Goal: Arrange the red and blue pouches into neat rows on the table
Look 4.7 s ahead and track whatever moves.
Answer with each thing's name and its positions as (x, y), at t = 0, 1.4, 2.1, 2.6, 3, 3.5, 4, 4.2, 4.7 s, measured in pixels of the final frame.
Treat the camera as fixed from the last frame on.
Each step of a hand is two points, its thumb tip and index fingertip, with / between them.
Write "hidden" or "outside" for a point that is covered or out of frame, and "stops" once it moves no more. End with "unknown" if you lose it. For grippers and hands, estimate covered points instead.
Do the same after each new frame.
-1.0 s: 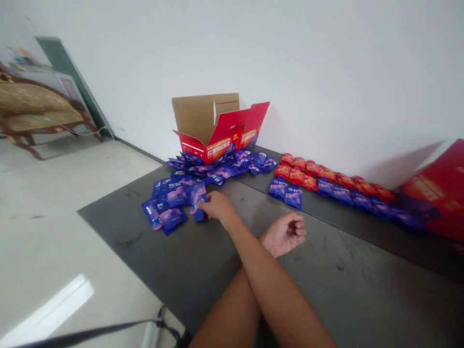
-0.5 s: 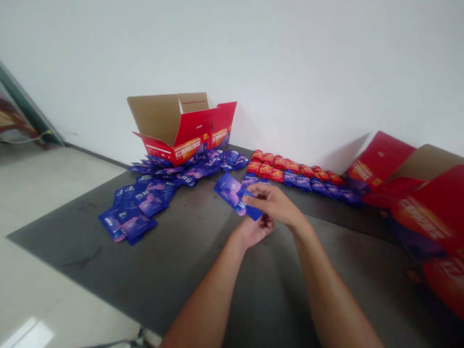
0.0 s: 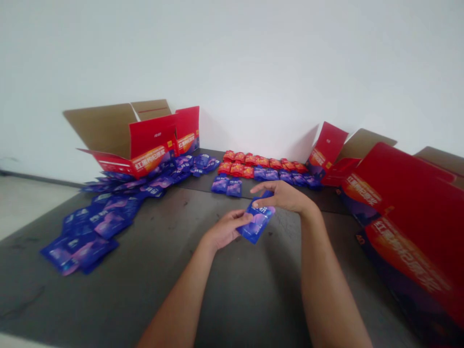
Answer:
blue pouch: (257, 220) (236, 187) stops
left hand: (252, 214)/(254, 215) (246, 207)/(245, 211) (247, 208)/(246, 215) (248, 210)/(245, 215) (242, 203)/(238, 211) (237, 202)/(233, 207) (228, 199)/(225, 204) stops
right hand: (254, 205)/(250, 193) (238, 186)/(240, 185) (237, 187)/(241, 184) (243, 180)/(248, 181) (194, 189)/(204, 191) (138, 211)/(148, 205) (102, 229)/(127, 214) (97, 234)/(126, 212) (108, 228)/(129, 220)

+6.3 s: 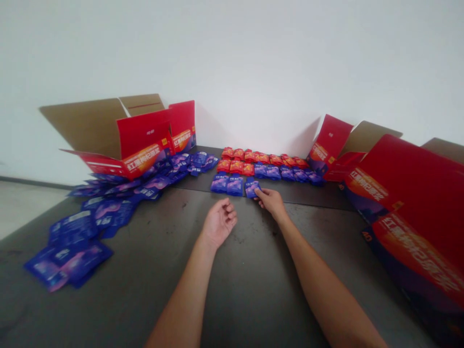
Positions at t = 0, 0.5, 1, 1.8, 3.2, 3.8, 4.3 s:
blue pouch: (86, 263) (86, 263) (86, 263) (86, 263) (175, 206) (258, 188) (251, 185)
right hand: (255, 189)/(253, 194) (254, 188)/(253, 191) (251, 188)/(256, 188) (137, 231)/(151, 229) (177, 204)/(184, 210) (258, 185)/(261, 185) (253, 183)/(258, 183)

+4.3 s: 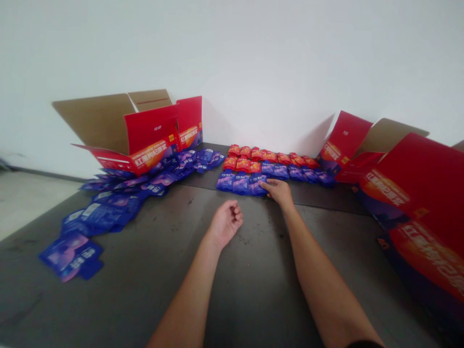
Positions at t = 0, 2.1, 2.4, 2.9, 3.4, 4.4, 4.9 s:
blue pouch: (71, 256) (71, 256) (71, 256) (73, 255) (148, 216) (247, 194) (277, 186)
left hand: (239, 202)/(233, 207) (236, 196)/(240, 199) (231, 199)/(228, 205) (224, 198)/(220, 204) unknown
right hand: (260, 183)/(265, 182) (115, 246)/(129, 228) (74, 253)/(105, 238) (69, 269)/(88, 238) (159, 215)/(161, 199) (254, 210)/(253, 209) (279, 189)/(281, 197)

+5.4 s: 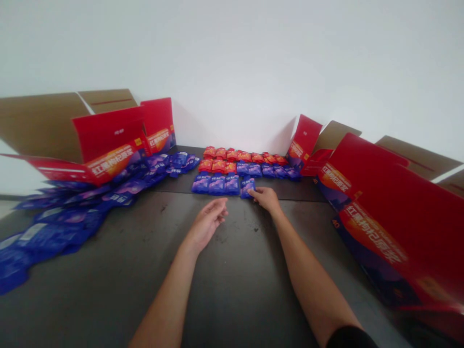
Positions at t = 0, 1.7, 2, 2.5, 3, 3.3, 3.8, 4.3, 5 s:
blue pouch: hidden (41, 242) (40, 243) (39, 245) (62, 207) (189, 214) (220, 199) (247, 186) (247, 186)
left hand: (224, 203)/(226, 200) (223, 199)/(224, 203) (214, 198)/(217, 201) (206, 198)/(208, 197) (203, 194)/(207, 198) (200, 192)/(211, 196) (224, 201)/(226, 199) (219, 199)/(226, 196) (219, 200)/(228, 199)
right hand: (248, 190)/(250, 195) (121, 240)/(134, 233) (13, 277)/(37, 254) (41, 255)/(50, 235) (92, 201)/(90, 196) (199, 198)/(200, 182) (223, 204)/(225, 197) (251, 192)/(249, 194) (252, 187)/(253, 185)

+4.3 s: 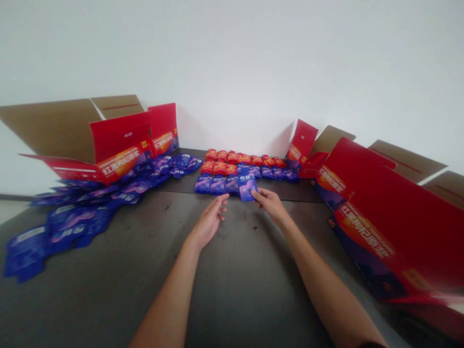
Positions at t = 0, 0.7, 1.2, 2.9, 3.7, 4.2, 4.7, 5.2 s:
blue pouch: (26, 252) (26, 252) (26, 252) (26, 252) (19, 242) (22, 251) (8, 272) (1, 287)
left hand: (221, 198)/(227, 195) (221, 199)/(229, 199) (225, 202)/(229, 200) (224, 198)/(224, 200) (219, 201)/(221, 199) stops
right hand: (251, 192)/(249, 194) (251, 188)/(253, 186) (250, 188)/(253, 186) (148, 220)/(155, 212) outside/(16, 257) outside/(8, 274) outside/(11, 280) outside/(3, 310)

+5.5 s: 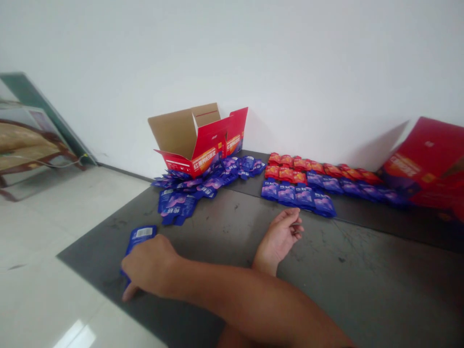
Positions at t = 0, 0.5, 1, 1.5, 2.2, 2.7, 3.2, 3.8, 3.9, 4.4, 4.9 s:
blue pouch: (138, 246) (133, 257) (133, 240) (368, 224) (379, 262) (345, 220) (353, 216) (360, 213) (359, 212) (356, 213) (355, 212)
left hand: (300, 213)/(298, 213) (300, 213)/(298, 212) (304, 216)/(299, 215) (297, 211)/(304, 218) (335, 248)/(333, 252) (312, 217)/(305, 218) (304, 210)/(304, 217) (303, 209)/(304, 218) stops
right hand: (119, 295)/(137, 276) (121, 275)/(147, 236) (137, 252)/(141, 231) (346, 221)/(328, 203) (360, 244)/(337, 221) (333, 233)/(329, 232) unknown

